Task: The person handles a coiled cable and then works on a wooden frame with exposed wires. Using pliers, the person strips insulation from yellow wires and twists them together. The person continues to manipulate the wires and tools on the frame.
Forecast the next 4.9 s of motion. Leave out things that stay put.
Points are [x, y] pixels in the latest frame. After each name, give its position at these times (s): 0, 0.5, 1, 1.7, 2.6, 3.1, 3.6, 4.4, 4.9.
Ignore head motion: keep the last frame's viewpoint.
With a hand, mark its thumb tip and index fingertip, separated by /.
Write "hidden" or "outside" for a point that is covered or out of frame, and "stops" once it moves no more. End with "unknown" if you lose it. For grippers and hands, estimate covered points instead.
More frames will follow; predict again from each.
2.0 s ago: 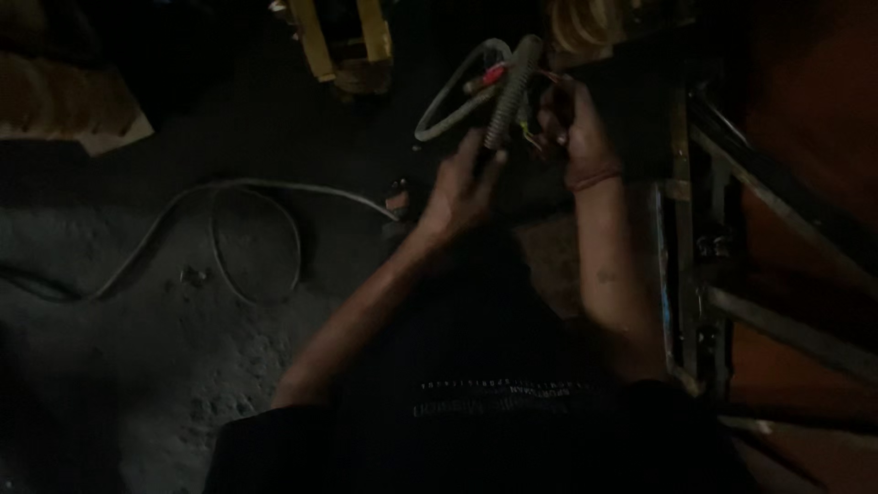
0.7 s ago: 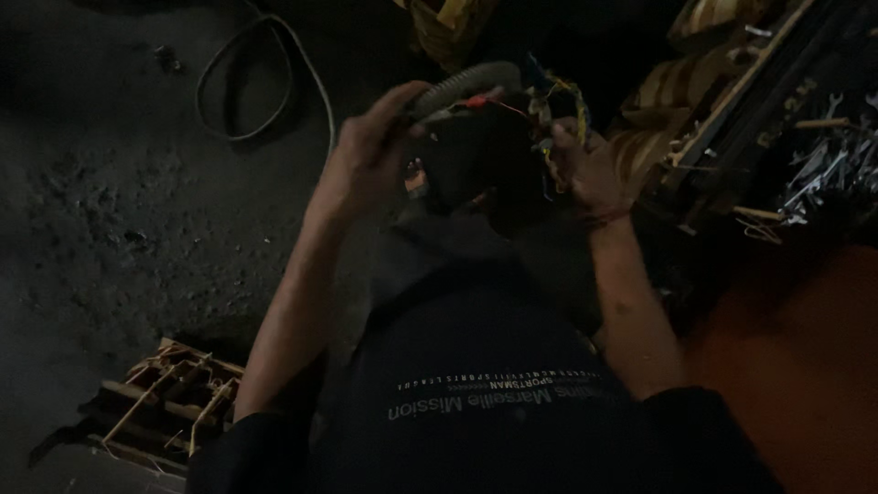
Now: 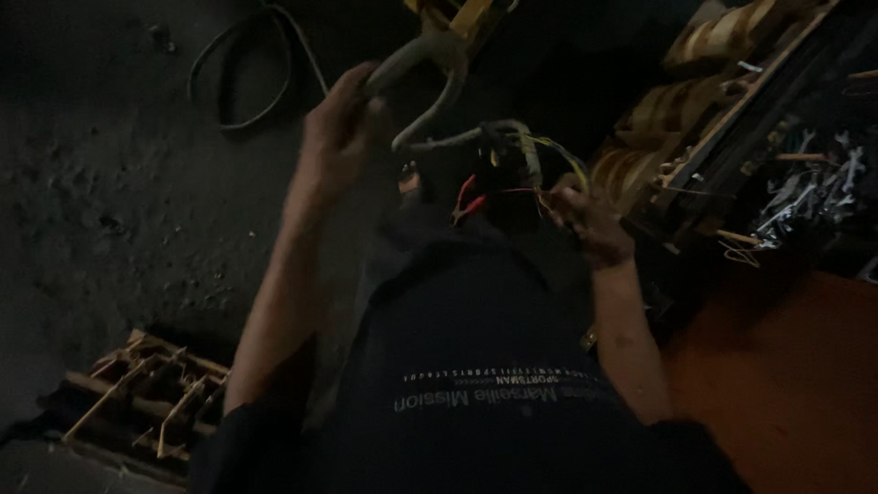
grey test cable with coloured leads: [439, 117] [474, 177] [579, 52] [684, 16] outside outside outside outside outside
red-handled alligator clip: [468, 200] [687, 77] outside outside outside outside outside outside outside
left hand: [382, 102]/[379, 61] [274, 235]/[262, 227] [486, 116]/[486, 103] outside outside outside outside outside outside
right hand: [575, 228]/[559, 199] [731, 112]/[708, 100] [813, 6]/[766, 45] [667, 87]/[650, 103] outside outside outside outside outside

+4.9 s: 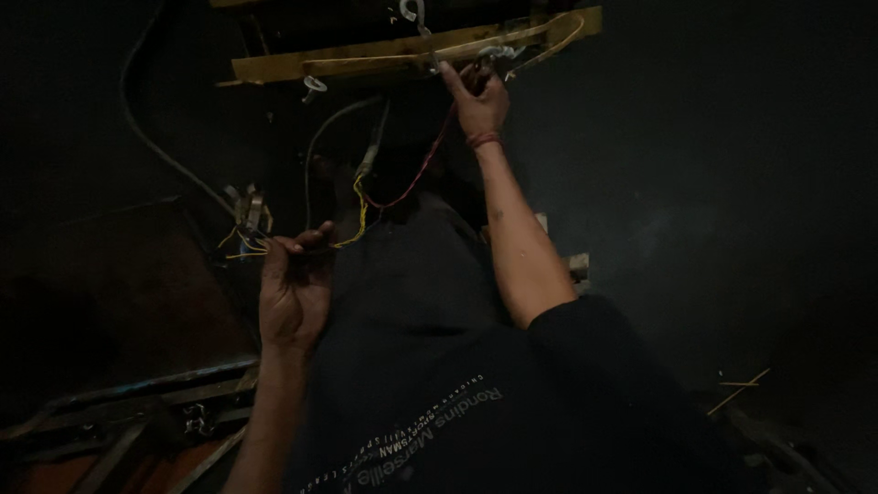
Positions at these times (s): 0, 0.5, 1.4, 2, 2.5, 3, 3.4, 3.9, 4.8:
grey test cable with coloured leads: [370, 154] [372, 157] [382, 160] [372, 180] [340, 181] [327, 195] [338, 150] [346, 186] [368, 174]
red-handled alligator clip: [471, 78] [478, 72] [493, 92] [489, 99] stops
black-handled alligator clip: [235, 203] hidden hidden hidden [253, 166] [237, 163] [398, 131] [466, 118] [614, 142]
blue-handled alligator clip: [251, 226] [259, 220] [264, 225] [262, 238] [243, 202] [276, 213] [359, 189] [301, 197] [260, 248]
yellow paper-insulated wire: [551, 48] [551, 48] [551, 48] [584, 46] [633, 63] stops
left hand: [265, 243]/[295, 254] [267, 245]/[297, 254] [271, 246]/[304, 249] [293, 277]/[322, 247] [335, 234]/[332, 208] [348, 253]/[347, 219] [405, 262]/[411, 224] [341, 225]/[363, 227] [258, 261]/[296, 255]
right hand: [447, 68]/[464, 91] [462, 52]/[474, 85] [495, 63]/[498, 77] [606, 76]/[613, 87] [446, 168]/[452, 171] [415, 159]/[409, 174] [407, 102]/[380, 115] [474, 89]/[453, 115] [653, 129]/[620, 126]

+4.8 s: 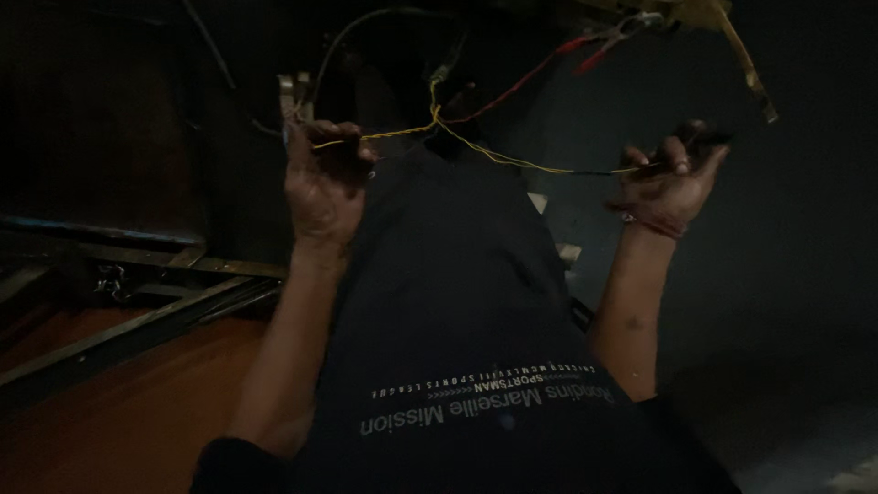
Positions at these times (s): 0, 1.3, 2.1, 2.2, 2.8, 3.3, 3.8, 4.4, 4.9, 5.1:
grey test cable with coloured leads: [440, 74] [454, 78] [489, 84] [490, 86] [483, 77] [483, 76] [522, 102] [558, 97] [552, 96] [549, 91]
black-handled alligator clip: [690, 148] [684, 185] [690, 169] [696, 164] hidden hidden [461, 191] [482, 178] [481, 174] [487, 179]
blue-handled alligator clip: [292, 110] [298, 111] [310, 110] [311, 108] [356, 118] [380, 133] [450, 110] [468, 119] stops
yellow paper-insulated wire: [749, 69] [749, 69] [749, 69] [749, 69] [749, 69] [749, 69] [749, 69] [763, 65] [724, 59] [739, 67]
left hand: [283, 125]/[332, 135] [300, 130]/[336, 140] [299, 124]/[343, 143] [300, 124]/[343, 143] [391, 148]/[409, 147] [418, 177]/[422, 163] [463, 141]/[479, 176] [473, 121]/[492, 156] stops
right hand: [733, 149]/[709, 133] [700, 184]/[682, 163] [697, 144]/[686, 171] [697, 134]/[691, 164] [515, 135]/[504, 117] [447, 149]/[421, 144] [685, 131]/[689, 128] [750, 119]/[752, 109] [722, 101]/[727, 100] [744, 121]/[766, 109]

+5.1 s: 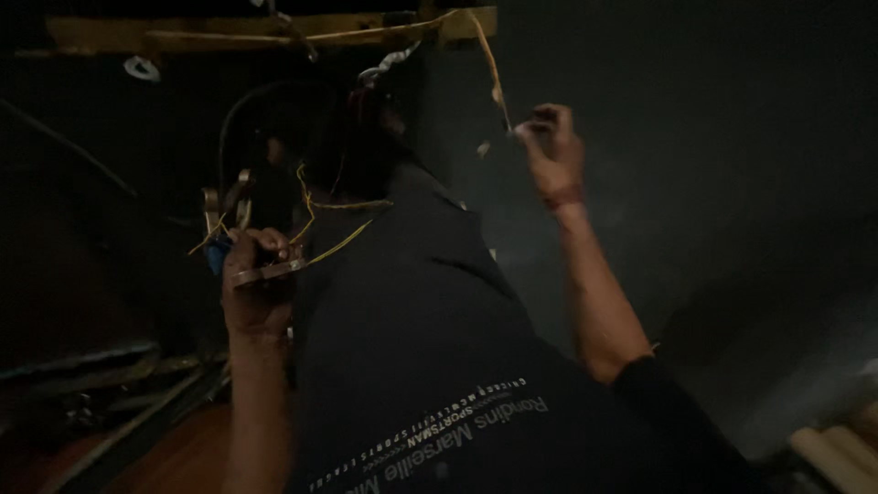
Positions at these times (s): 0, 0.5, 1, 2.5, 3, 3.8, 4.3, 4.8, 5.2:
grey test cable with coloured leads: [302, 170] [281, 168] [269, 163] [317, 180] [307, 187] [286, 120] [324, 93] [321, 76] [309, 73]
black-handled alligator clip: [268, 272] [260, 281] [254, 282] [313, 263] [330, 251] [431, 190] [521, 134] [488, 116] [483, 125]
blue-handled alligator clip: [215, 233] [212, 245] [205, 235] [258, 225] [264, 220] [314, 177] [353, 153] [399, 117] [401, 112]
left hand: [235, 229]/[267, 248] [231, 240]/[260, 253] [228, 245]/[258, 258] [284, 232]/[313, 239] [304, 211]/[336, 231] [359, 183]/[378, 194] [418, 169]/[415, 171] [472, 146]/[469, 146] [472, 141]/[469, 143]
right hand: [521, 125]/[536, 109] [516, 119]/[527, 125] [524, 139]/[523, 129] [463, 120]/[458, 112] [497, 113]/[501, 107] [436, 197]/[429, 181] [544, 114]/[513, 136] [492, 93]/[478, 135] [494, 82]/[479, 125]

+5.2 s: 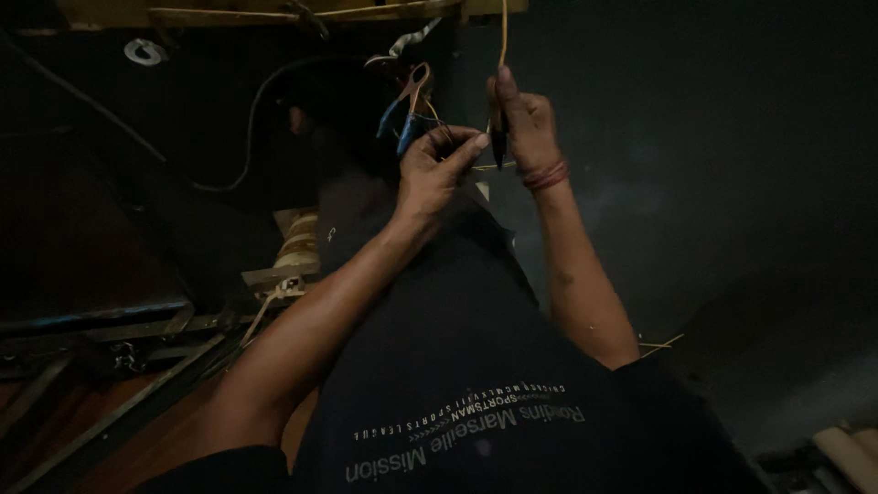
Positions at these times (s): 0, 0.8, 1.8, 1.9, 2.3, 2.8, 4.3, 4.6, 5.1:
grey test cable with coloured leads: [309, 60] [258, 76] [281, 79] [285, 69] [281, 60] [279, 45] [391, 129] [392, 136] [385, 139]
black-handled alligator clip: [498, 121] [499, 122] [497, 117] [488, 137] [521, 138] [543, 148] [548, 142] [561, 149] [559, 142]
blue-handled alligator clip: [407, 104] [399, 109] [395, 114] [392, 102] [394, 110] [404, 105] [428, 94] [435, 96] [427, 94]
left hand: [483, 140]/[480, 140] [483, 135]/[481, 140] [473, 132]/[471, 138] [473, 132]/[470, 139] [474, 141]/[475, 141] [480, 140]/[485, 134] [488, 123]/[494, 115] [495, 128]/[501, 125] [492, 123]/[498, 119]
right hand: [511, 75]/[494, 119] [489, 84]/[504, 123] [486, 80]/[495, 122] [482, 90]/[500, 125] [532, 93]/[524, 140] [498, 147]/[533, 154] [503, 126]/[517, 131] [511, 135]/[535, 150] [512, 128]/[543, 146]

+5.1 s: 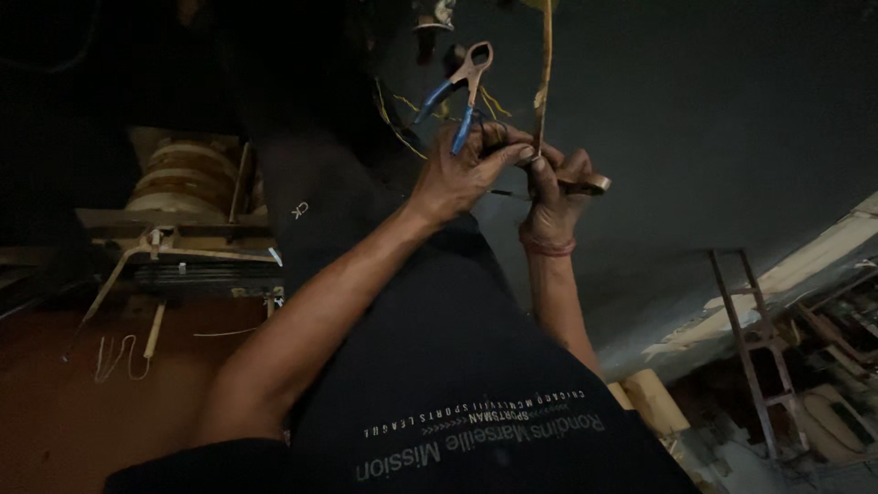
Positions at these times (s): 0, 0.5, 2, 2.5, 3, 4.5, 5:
grey test cable with coloured leads: [390, 121] [398, 117] [409, 75] [367, 45] outside [383, 119] [381, 117]
black-handled alligator clip: [579, 185] [578, 190] [537, 179] [554, 193] [569, 198] [578, 195] [577, 190]
blue-handled alligator clip: [462, 89] [462, 79] [433, 94] [433, 78] [463, 99] [499, 90] [530, 94]
yellow paper-insulated wire: [545, 77] [550, 82] [529, 111] [534, 107] [541, 106] [536, 98] [543, 51]
left hand: [529, 150]/[532, 145] [523, 139]/[527, 134] [490, 154]/[489, 141] [487, 155]/[484, 150] [515, 163]/[518, 159] [521, 162]/[521, 147] [520, 168]/[507, 158]
right hand: [538, 156]/[557, 182] [537, 149]/[546, 171] [505, 154]/[518, 168] [523, 161]/[543, 179] [528, 167]/[548, 191] [532, 172]/[564, 199] [528, 167]/[553, 192]

